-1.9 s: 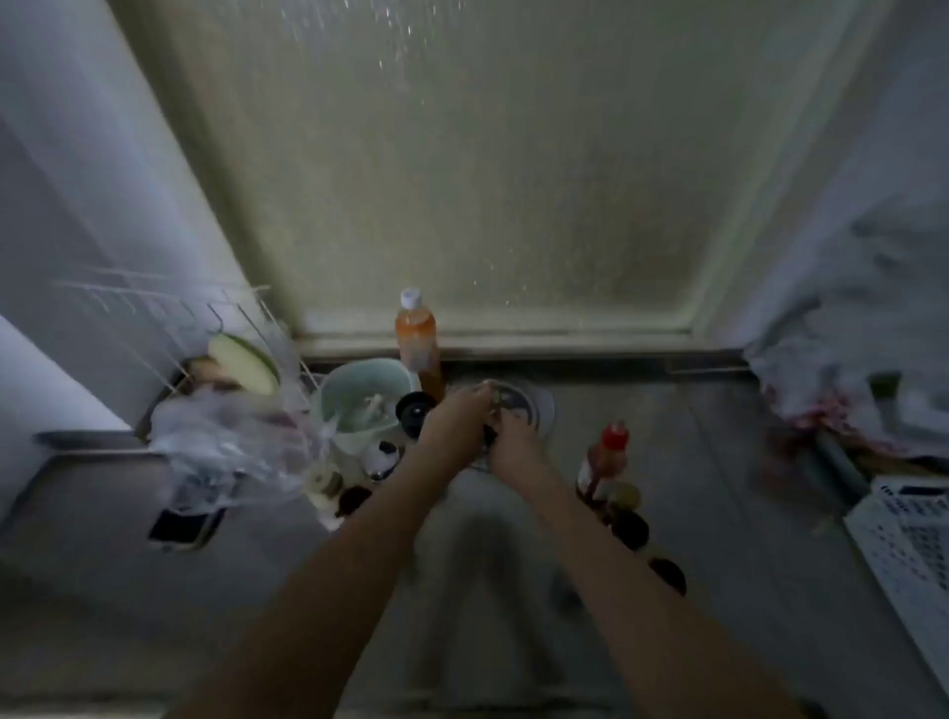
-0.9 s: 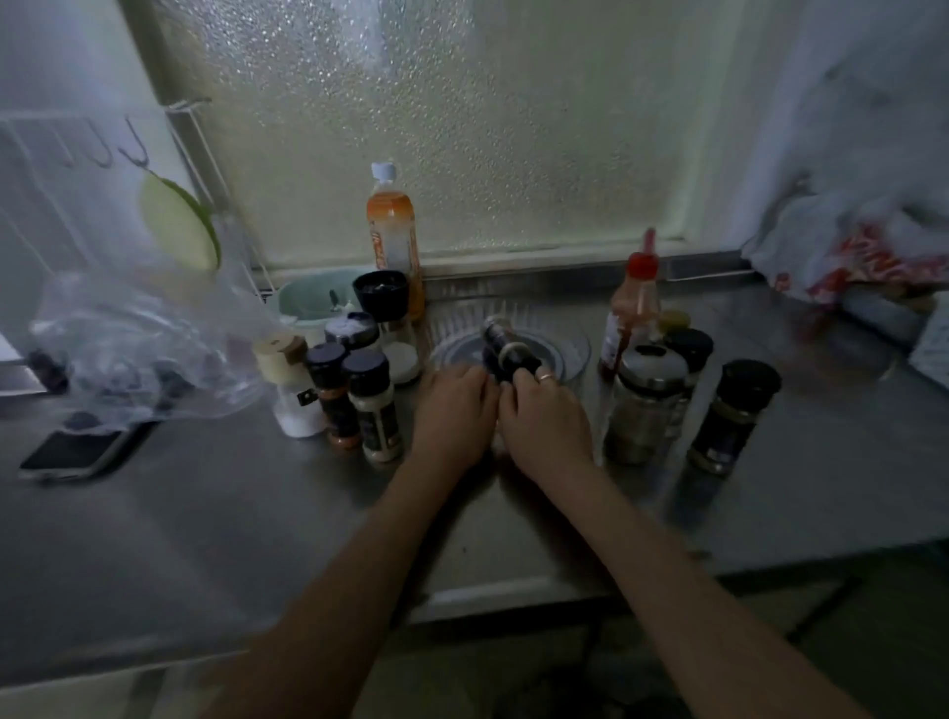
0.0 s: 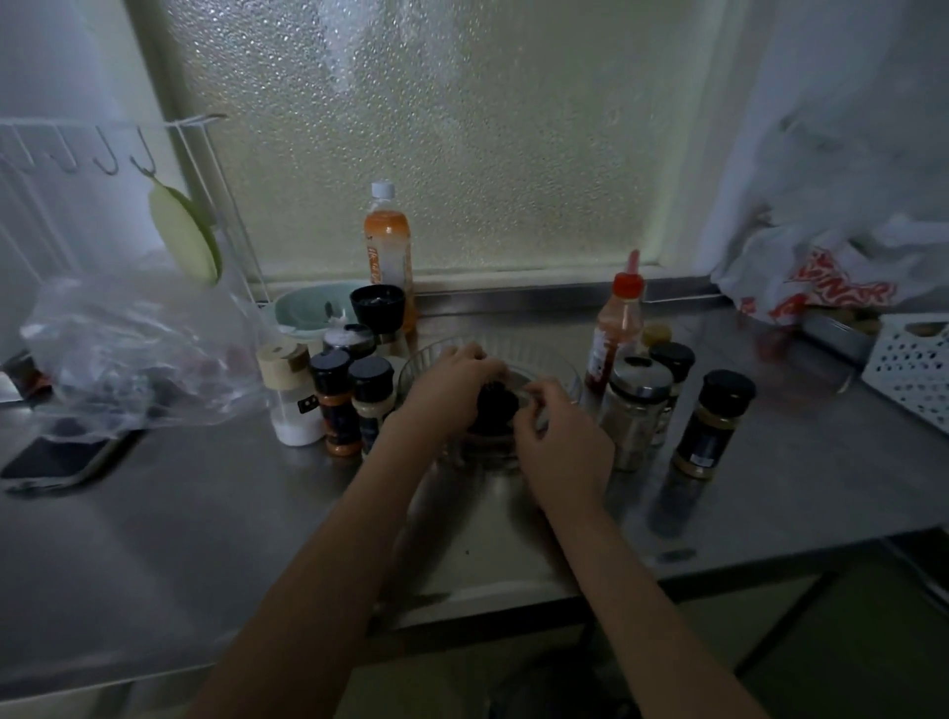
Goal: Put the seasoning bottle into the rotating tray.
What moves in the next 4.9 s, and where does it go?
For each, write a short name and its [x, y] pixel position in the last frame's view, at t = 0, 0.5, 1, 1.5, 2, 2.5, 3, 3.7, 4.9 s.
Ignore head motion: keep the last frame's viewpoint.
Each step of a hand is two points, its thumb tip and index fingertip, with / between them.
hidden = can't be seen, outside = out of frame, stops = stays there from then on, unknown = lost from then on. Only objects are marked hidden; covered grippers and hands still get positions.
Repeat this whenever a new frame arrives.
black-capped spice bottle with dark label: [494, 403] [491, 359] [492, 350] stops
steel-lidded glass jar of brown spice: [632, 412] [632, 412] [613, 391] [533, 372] [532, 369] [522, 362] stops
black-capped bottle of pale spice: [374, 403] [374, 403] [374, 403] [382, 385] [437, 334] [451, 350] stops
black-capped bottle of orange spice: [337, 403] [337, 403] [337, 403] [337, 403] [337, 403] [337, 403] [350, 377] [482, 378] [506, 371]
black-capped spice bottle with dark label: [710, 424] [710, 424] [710, 424] [710, 424] [710, 424] [698, 406] [684, 386] [565, 359] [551, 372]
black-capped spice bottle with printed label: [667, 383] [667, 383] [667, 383] [667, 383] [667, 383] [667, 383] [667, 383] [667, 383] [616, 336]
beige-lidded salt dispenser: [292, 394] [292, 394] [292, 394] [292, 394] [292, 394] [292, 394] [292, 394] [292, 394] [294, 362]
left hand: [477, 398]/[505, 370] [498, 352]/[483, 347] [457, 359]/[458, 353] [406, 402]/[405, 355] [452, 327]/[464, 294] [472, 341]/[424, 304] [372, 385]/[323, 341] [507, 390]/[467, 329] [327, 371]/[263, 370]
right hand: [530, 399]/[526, 384] [588, 389]/[644, 348] [584, 392]/[659, 350] [516, 383]/[545, 328] [525, 377]/[555, 323] [652, 380]/[721, 340] [664, 390]/[722, 360] [553, 364]/[577, 319] [599, 338]/[647, 300]

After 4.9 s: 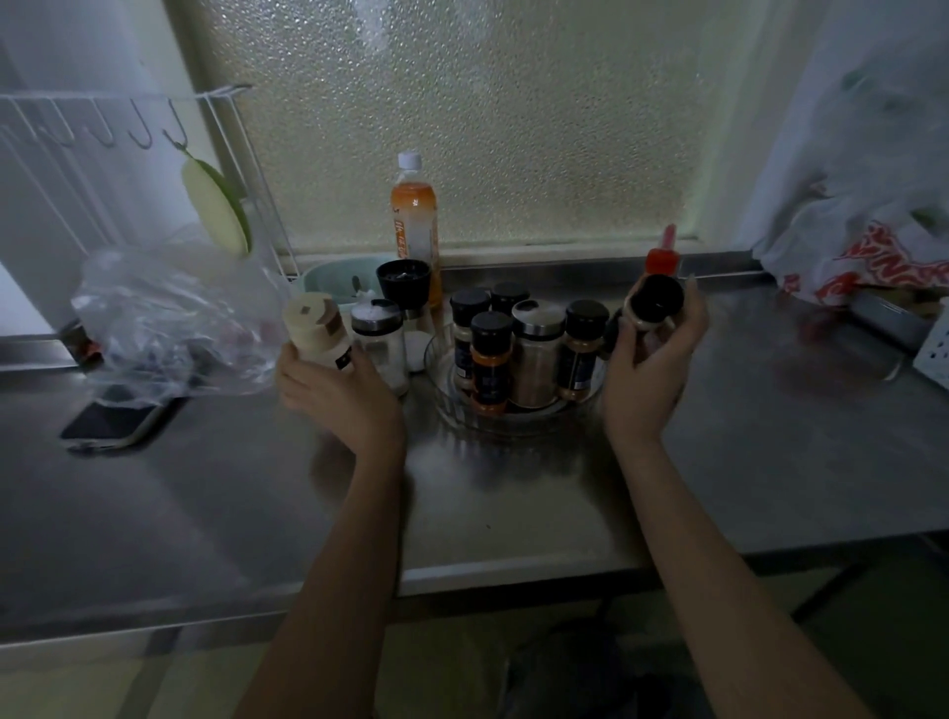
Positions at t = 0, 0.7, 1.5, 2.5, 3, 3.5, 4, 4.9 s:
black-capped bottle of pale spice: [467, 335] [467, 335] hidden [504, 288] [500, 278] stops
black-capped spice bottle with printed label: [647, 317] [600, 317] [558, 278] stops
beige-lidded salt dispenser: [323, 338] [473, 334] [485, 329] stops
steel-lidded glass jar of white seasoning: [381, 345] [381, 345] [383, 334] [441, 299] [446, 313] [457, 330] stops
black-topped glass salt grinder: [408, 313] [408, 313] [408, 313] [408, 313] [408, 313] [409, 304] [408, 303] [442, 249]
left hand: [354, 346]/[294, 344] [484, 345]/[464, 317] [415, 344]/[364, 328] [469, 330]/[448, 286] [474, 328]/[444, 298] [421, 337]/[385, 292] [429, 333]/[394, 305] [455, 273]/[428, 245]
right hand: [628, 319]/[681, 280] [612, 319]/[607, 291] [610, 268]/[588, 267] [469, 290]/[478, 293] [485, 281]/[488, 263] [624, 215]/[616, 206] [647, 340]/[674, 321] [645, 339]/[666, 329]

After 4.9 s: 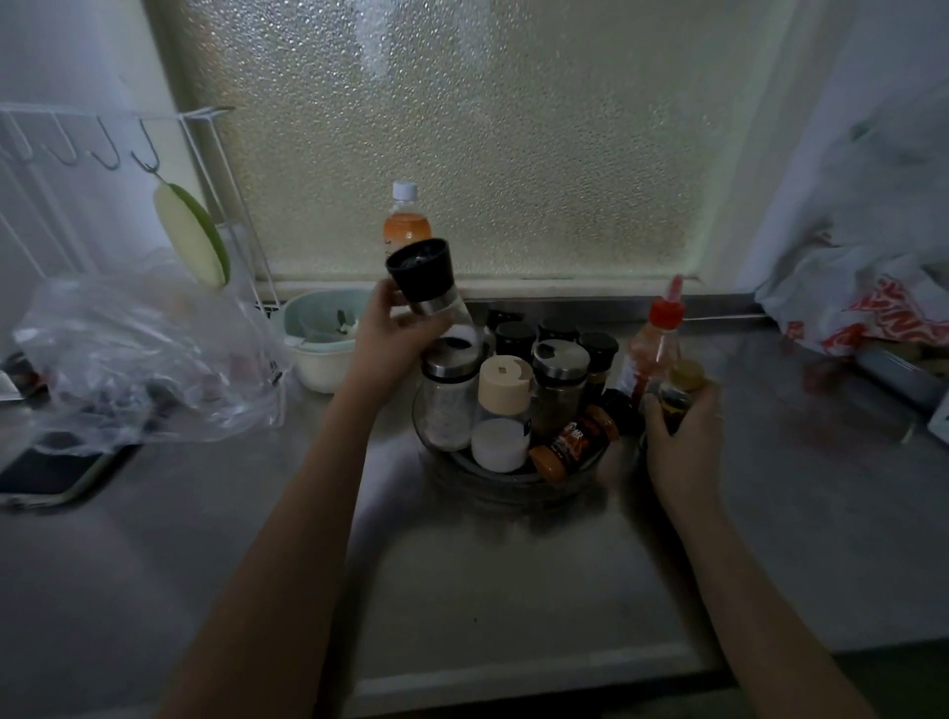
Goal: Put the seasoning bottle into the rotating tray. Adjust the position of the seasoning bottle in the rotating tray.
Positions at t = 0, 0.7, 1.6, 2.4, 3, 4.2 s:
black-capped bottle of orange spice: [581, 439] [581, 439] [581, 439] [581, 439] [581, 439] [474, 450]
black-topped glass salt grinder: [434, 297] [463, 330] [528, 332] stops
small yellow-capped bottle: [676, 400] [678, 399] [499, 417] [425, 368] stops
chili sauce bottle with red nozzle: [651, 357] [651, 357] [651, 357] [651, 357] [651, 357] [704, 338]
left hand: [448, 317]/[420, 285] [452, 363]/[458, 323] [465, 435]/[443, 377] [425, 393]/[421, 375] [434, 407]/[420, 382] [459, 432]/[449, 411]
right hand: [651, 394]/[672, 383] [649, 395]/[668, 386] [472, 427]/[500, 383] [627, 354]/[599, 331] [594, 423]/[604, 394] [680, 324]/[717, 308]

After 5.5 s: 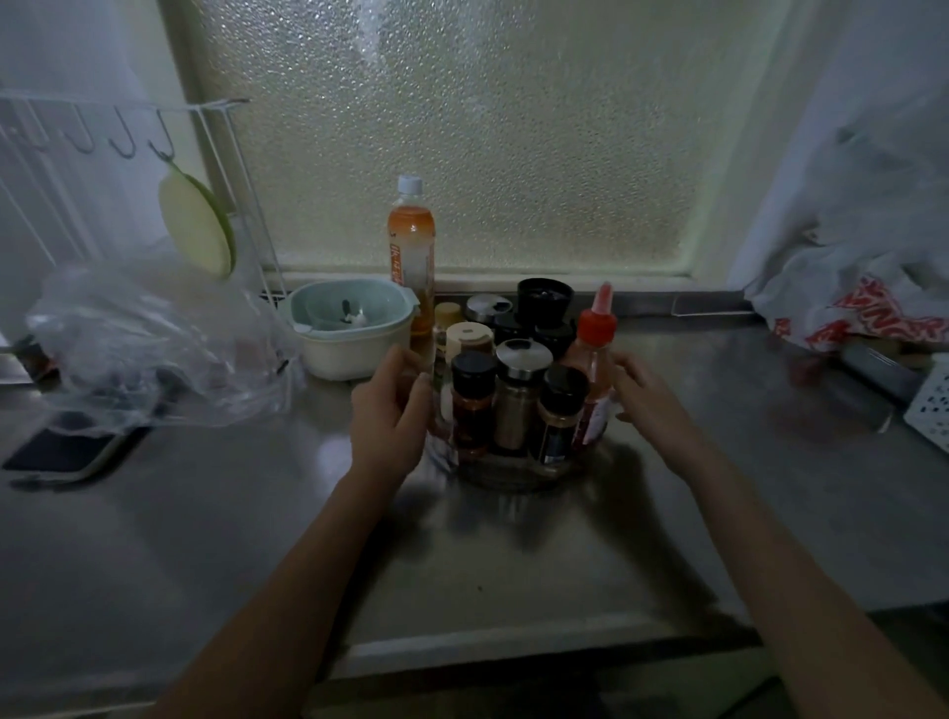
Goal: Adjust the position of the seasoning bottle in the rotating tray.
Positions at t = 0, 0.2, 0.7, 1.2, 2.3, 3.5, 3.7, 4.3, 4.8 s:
steel-lidded glass jar of brown spice: [517, 394] [517, 394] [517, 394] [537, 382] [483, 402] [476, 423] stops
black-capped bottle of orange spice: [473, 405] [473, 405] [473, 405] [473, 405] [473, 405] [546, 405] [535, 406] [524, 417] [524, 417]
black-capped spice bottle with dark label: [558, 417] [558, 417] [555, 396] [575, 424] [575, 424] hidden hidden [572, 354] [558, 351]
beige-lidded salt dispenser: [464, 356] [464, 356] [464, 356] [465, 383] [392, 388] [407, 393] [402, 389] [410, 393] [385, 388]
steel-lidded glass jar of white seasoning: [488, 313] [488, 313] [488, 313] [488, 313] [488, 313] [488, 313] [488, 313] [488, 313] [452, 350]
chili sauce bottle with red nozzle: [589, 374] [570, 332] stops
left hand: [421, 369]/[427, 383] [415, 362]/[416, 375] [440, 409]/[424, 378] [485, 403]/[457, 368] [419, 362]/[411, 348] [435, 367]/[424, 356] [430, 365]/[419, 357] [435, 365]/[424, 353] [421, 366]/[413, 356]
right hand: [603, 360]/[592, 357] [627, 375]/[617, 368] [530, 388]/[547, 340] [516, 362]/[530, 319] [465, 371]/[497, 317] [542, 390]/[554, 344] [541, 396]/[556, 342] [578, 365]/[569, 334] [444, 326]/[433, 303]

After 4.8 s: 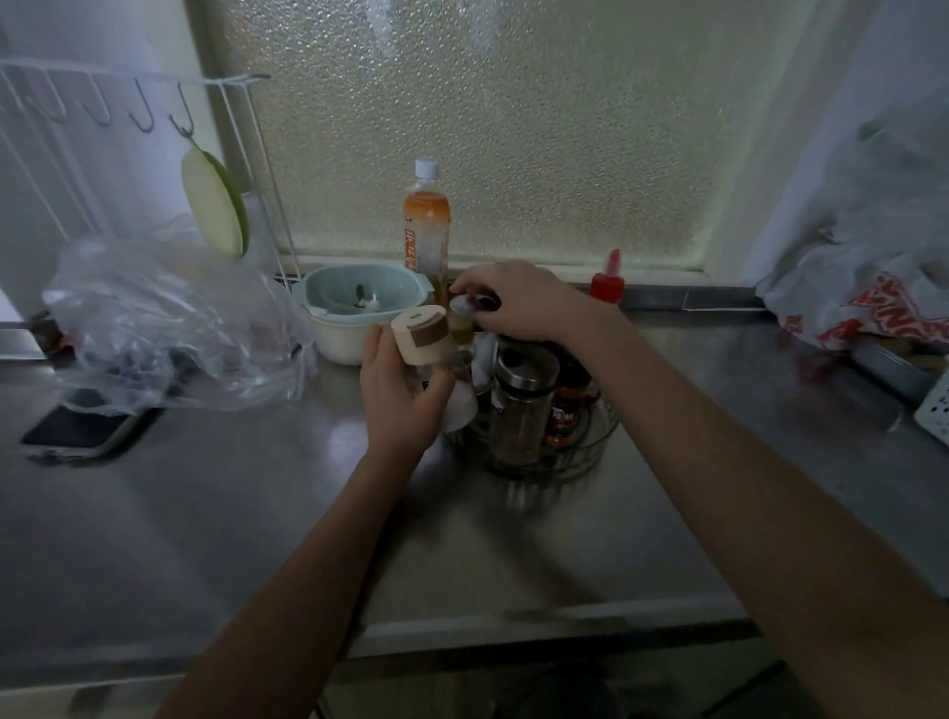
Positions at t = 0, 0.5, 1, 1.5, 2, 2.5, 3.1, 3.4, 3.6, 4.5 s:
steel-lidded glass jar of brown spice: [520, 403] [520, 403] [520, 403] [520, 403] [520, 403] [520, 403] [559, 412] [569, 409] [573, 408] [578, 404]
beige-lidded salt dispenser: [434, 366] [425, 364] [399, 357] [410, 349] [392, 354] [399, 355] [431, 388] [442, 403] [426, 384] [439, 377]
steel-lidded glass jar of white seasoning: [483, 334] [471, 275] [468, 292] [449, 289] [452, 339] [476, 390] [516, 404] stops
left hand: [442, 352]/[432, 341] [432, 348]/[427, 338] [395, 340]/[392, 342] [419, 332]/[403, 319] [405, 339]/[386, 328] [410, 337]/[394, 325] [441, 339]/[470, 384] [468, 354]/[475, 405] [427, 331]/[462, 356] [458, 331]/[468, 341]
right hand: [463, 313]/[452, 289] [472, 271]/[470, 223] [461, 262]/[460, 212] [443, 265]/[450, 210] [440, 323]/[447, 285] [463, 355]/[469, 324] [551, 415]/[579, 384] [571, 416]/[586, 407] [597, 401]/[591, 403] [603, 398]/[590, 400]

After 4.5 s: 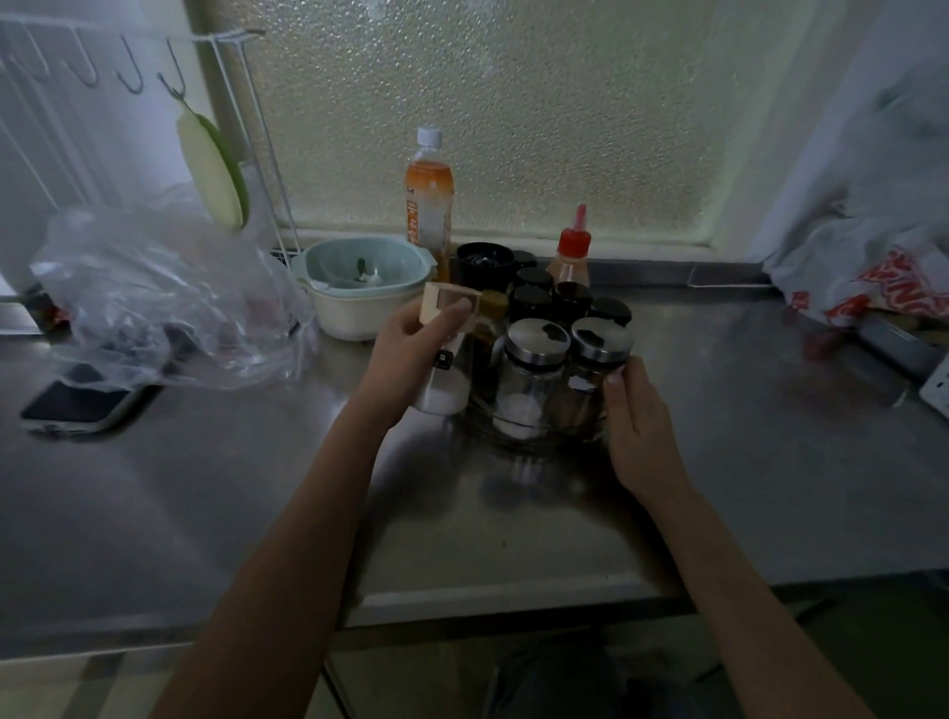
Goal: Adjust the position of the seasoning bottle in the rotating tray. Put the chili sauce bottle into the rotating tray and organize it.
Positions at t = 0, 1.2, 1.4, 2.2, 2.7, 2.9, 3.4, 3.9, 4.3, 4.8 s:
black-capped spice bottle with dark label: [571, 302] [572, 305] [569, 304] [609, 314] stops
beige-lidded salt dispenser: [445, 350] [444, 358] [444, 359] [444, 363] [463, 384] [463, 377] [466, 339] [471, 341] [470, 350] [479, 353]
small yellow-capped bottle: [488, 334] [488, 334] [488, 334] [488, 334] [488, 334] [488, 334] [488, 334] [488, 334] [488, 334] [470, 291]
chili sauce bottle with red nozzle: [571, 270] [571, 270] [571, 270] [598, 238] [662, 251] [665, 249] [665, 266] [650, 281] [650, 276] [669, 250]
left hand: [465, 303]/[475, 313] [460, 314]/[478, 314] [466, 317]/[481, 317] [456, 320]/[478, 325] [490, 357]/[495, 348] [485, 349]/[499, 340] [493, 327]/[486, 301] [500, 332]/[487, 299] [490, 344]/[484, 311] [442, 298]/[464, 284]
right hand: [612, 372]/[597, 374] [557, 300]/[566, 284] [560, 291]/[572, 284] [595, 210]/[613, 204] [678, 209]/[696, 208] [690, 216]/[706, 213] [685, 231]/[711, 226] [668, 249]/[692, 239] [666, 248]/[685, 241] [689, 220]/[720, 211]

